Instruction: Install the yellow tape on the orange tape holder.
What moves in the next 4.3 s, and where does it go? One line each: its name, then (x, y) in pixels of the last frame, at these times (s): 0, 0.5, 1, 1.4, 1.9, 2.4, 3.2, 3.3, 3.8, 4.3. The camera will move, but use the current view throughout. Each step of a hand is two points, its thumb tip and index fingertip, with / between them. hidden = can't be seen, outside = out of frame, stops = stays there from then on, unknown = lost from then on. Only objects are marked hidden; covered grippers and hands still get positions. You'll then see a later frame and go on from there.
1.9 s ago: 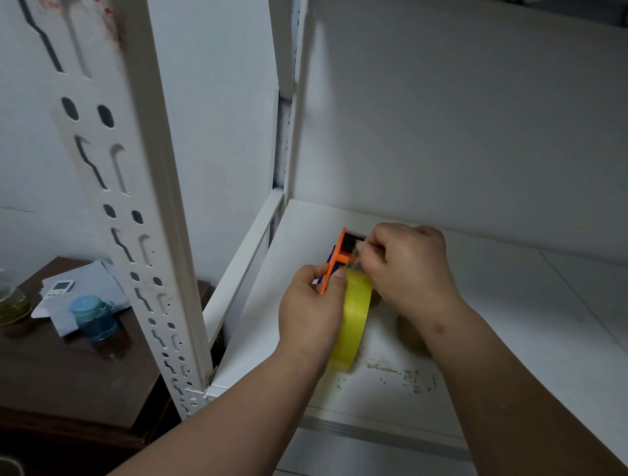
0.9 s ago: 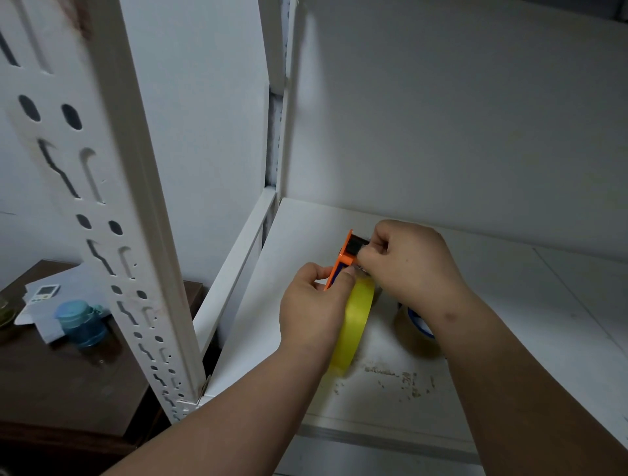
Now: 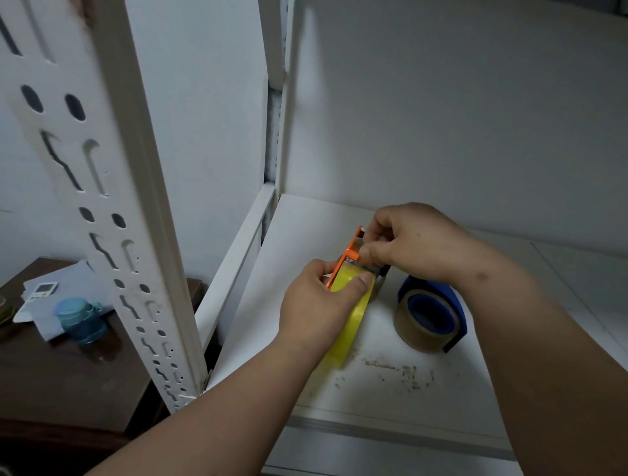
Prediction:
orange and navy tape dispenser: (351, 254) (351, 256) (350, 252) (352, 252) (340, 253) (337, 254) (357, 255) (356, 255) (350, 261) (358, 260)
left hand: (366, 270)/(347, 268) (365, 271)/(344, 274) (364, 262)/(337, 271) (365, 260)/(340, 269) (359, 263)/(335, 274) (357, 260)/(334, 275) (376, 268)/(338, 273) (374, 270)/(338, 275) (368, 272)/(339, 280) (370, 297)/(345, 276)
right hand: (360, 249)/(365, 247) (365, 241)/(351, 241) (367, 243)/(371, 244) (366, 239)/(371, 240) (353, 238)/(355, 237) (352, 244)/(351, 243) (379, 245)/(378, 246) (377, 242)/(375, 246) (364, 241)/(374, 249) (378, 234)/(385, 240)

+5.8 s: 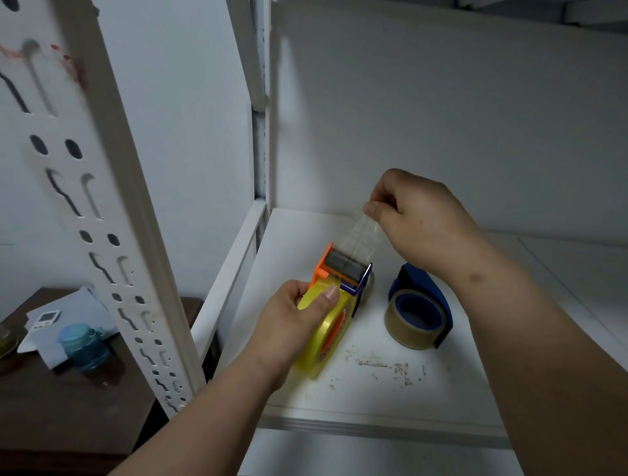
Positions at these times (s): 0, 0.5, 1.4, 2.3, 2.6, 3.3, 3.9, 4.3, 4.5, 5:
orange and navy tape dispenser: (341, 271) (337, 271) (336, 284) (322, 292) (321, 292) (317, 281) (312, 283) (308, 292) (306, 297) (308, 292)
yellow tape roll: (325, 327) (321, 324) (326, 339) (321, 342) (319, 342) (312, 324) (310, 327) (307, 332) stops
left hand: (334, 284)/(326, 291) (336, 287)/(321, 294) (315, 287)/(324, 308) (287, 300)/(312, 310) (284, 292)/(317, 312) (285, 292)/(300, 321) (278, 293)/(293, 326) (275, 298)/(288, 336) (272, 302)/(285, 339) (272, 303)/(280, 340)
right hand: (365, 198)/(372, 202) (361, 197)/(368, 205) (373, 214)/(377, 222) (342, 281)/(342, 289) (341, 287)/(341, 291) (348, 244)/(336, 277) (353, 244)/(324, 263) (317, 252)/(334, 274) (306, 266)/(328, 274) (325, 232)/(335, 245)

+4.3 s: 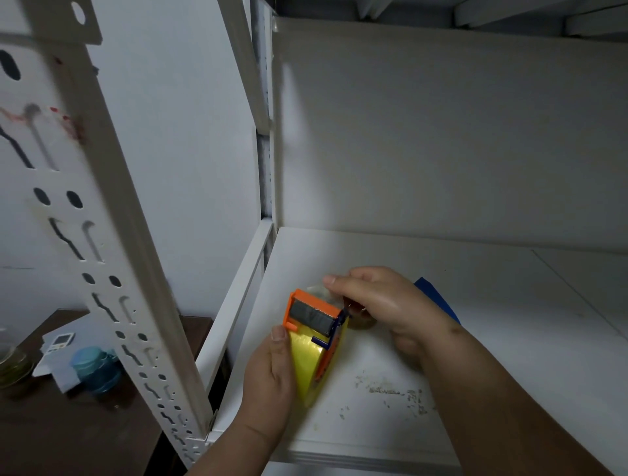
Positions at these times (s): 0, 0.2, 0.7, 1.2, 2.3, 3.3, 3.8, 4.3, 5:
orange and navy tape dispenser: (314, 318) (312, 323) (313, 318) (314, 315) (313, 318) (324, 287) (340, 271) (333, 273) (413, 270)
yellow tape roll: (313, 360) (307, 365) (307, 363) (306, 365) (304, 363) (320, 343) (329, 333) (334, 336) (435, 335)
left hand: (280, 326)/(294, 364) (277, 329)/(291, 368) (277, 331)/(286, 369) (279, 329)/(284, 368) (276, 329)/(289, 366) (285, 295)/(308, 327) (335, 302)/(343, 315) (313, 294)/(333, 311) (416, 308)/(415, 313)
right hand: (321, 278)/(339, 300) (311, 292)/(332, 300) (329, 257)/(338, 271) (339, 253)/(343, 265) (340, 258)/(321, 270) (371, 275)/(345, 282) (340, 306)/(330, 300) (321, 336)/(319, 322) (401, 343)/(403, 315)

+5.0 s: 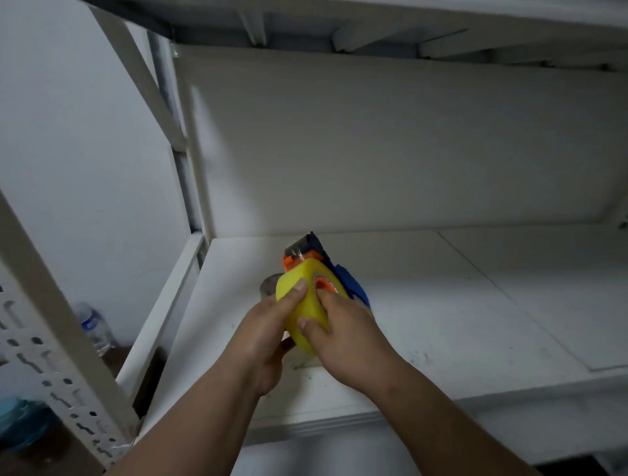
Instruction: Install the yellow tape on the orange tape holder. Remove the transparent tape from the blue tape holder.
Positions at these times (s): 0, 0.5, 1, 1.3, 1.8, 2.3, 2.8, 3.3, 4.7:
orange and navy tape dispenser: (307, 253) (340, 259) (369, 249) (349, 233) (236, 268) (246, 286) (255, 271) stops
yellow tape roll: (309, 297) (346, 303) (373, 289) (354, 277) (234, 303) (256, 321) (255, 311) stops
blue tape dispenser: (352, 287) (352, 287) (352, 287) (352, 287) (352, 287) (352, 287) (340, 280) (337, 288) (342, 298)
brownish transparent tape roll: (341, 315) (341, 315) (341, 315) (341, 315) (341, 315) (341, 315) (325, 310) (333, 298) (394, 286)
left hand: (306, 283)/(313, 289) (351, 314)/(353, 311) (391, 291)/(381, 295) (357, 276)/(343, 273) (213, 300)/(202, 298) (228, 319)/(230, 330) (233, 302)/(217, 300) (290, 286)/(294, 288) (316, 292)/(333, 285)
right hand: (296, 313)/(303, 293) (332, 329)/(335, 311) (381, 315)/(374, 296) (363, 307)/(357, 271) (233, 330)/(235, 315) (251, 348)/(245, 324) (316, 316)/(326, 302) (328, 301)/(336, 311) (389, 292)/(386, 291)

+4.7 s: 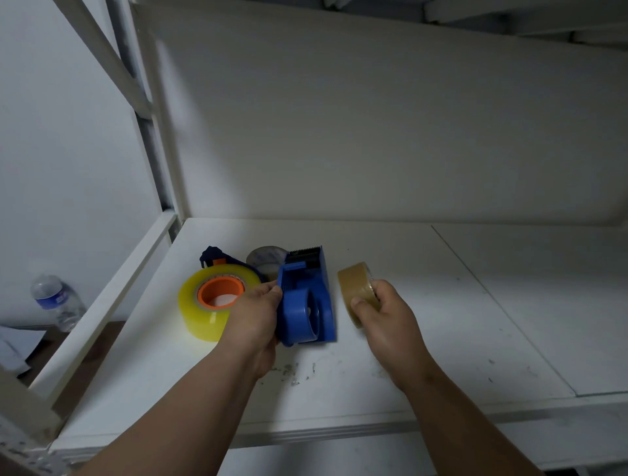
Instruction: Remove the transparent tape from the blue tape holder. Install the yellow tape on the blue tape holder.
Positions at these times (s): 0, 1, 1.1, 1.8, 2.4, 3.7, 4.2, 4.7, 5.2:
blue tape dispenser: (305, 297) (311, 234) (301, 237) (492, 263) outside outside (583, 263) (509, 279) (423, 297)
brownish transparent tape roll: (358, 292) (331, 288) (325, 285) (333, 280) stops
yellow tape roll: outside outside outside outside outside outside outside (543, 292) (462, 306)
left hand: (274, 290)/(295, 283) (292, 233)/(303, 217) (282, 236)/(294, 220) (481, 260)/(493, 248) outside outside (582, 260)/(577, 250) (507, 282)/(505, 267) (426, 302)/(413, 285)
right hand: (356, 296)/(354, 294) (343, 310)/(327, 290) (337, 306)/(323, 283) (521, 276)/(508, 287) outside outside outside (572, 289)/(563, 280) (489, 304)/(473, 294)

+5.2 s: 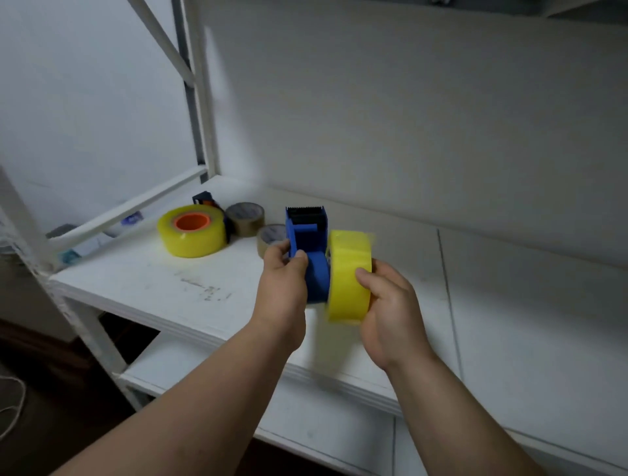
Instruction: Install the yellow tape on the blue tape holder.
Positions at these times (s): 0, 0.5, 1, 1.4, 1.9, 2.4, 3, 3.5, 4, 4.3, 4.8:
blue tape dispenser: (308, 252) (206, 233) (193, 203) (177, 186) (152, 183) (148, 178) (186, 204) (188, 204) (207, 199) (158, 175) (165, 187)
yellow tape roll: (349, 275) (211, 251) (196, 223) (149, 206) (134, 221) (141, 216) (112, 212) (124, 210) (120, 207) (140, 205) (148, 216)
left hand: (301, 253)/(300, 239) (201, 235)/(206, 224) (190, 209)/(197, 201) (169, 194)/(184, 188) (122, 259)/(168, 193) (125, 236)/(175, 201) (79, 224)/(149, 211) (91, 215)/(153, 201) (98, 212)/(157, 200) (144, 229)/(177, 194) (149, 247)/(177, 194)
right hand: (356, 270)/(345, 258) (215, 259)/(219, 239) (196, 237)/(210, 216) (153, 227)/(168, 204) (124, 246)/(141, 221) (167, 211)/(156, 206) (205, 219)/(175, 216) (181, 204)/(204, 221) (217, 207)/(214, 216) (156, 195)/(168, 201) (147, 210)/(171, 216)

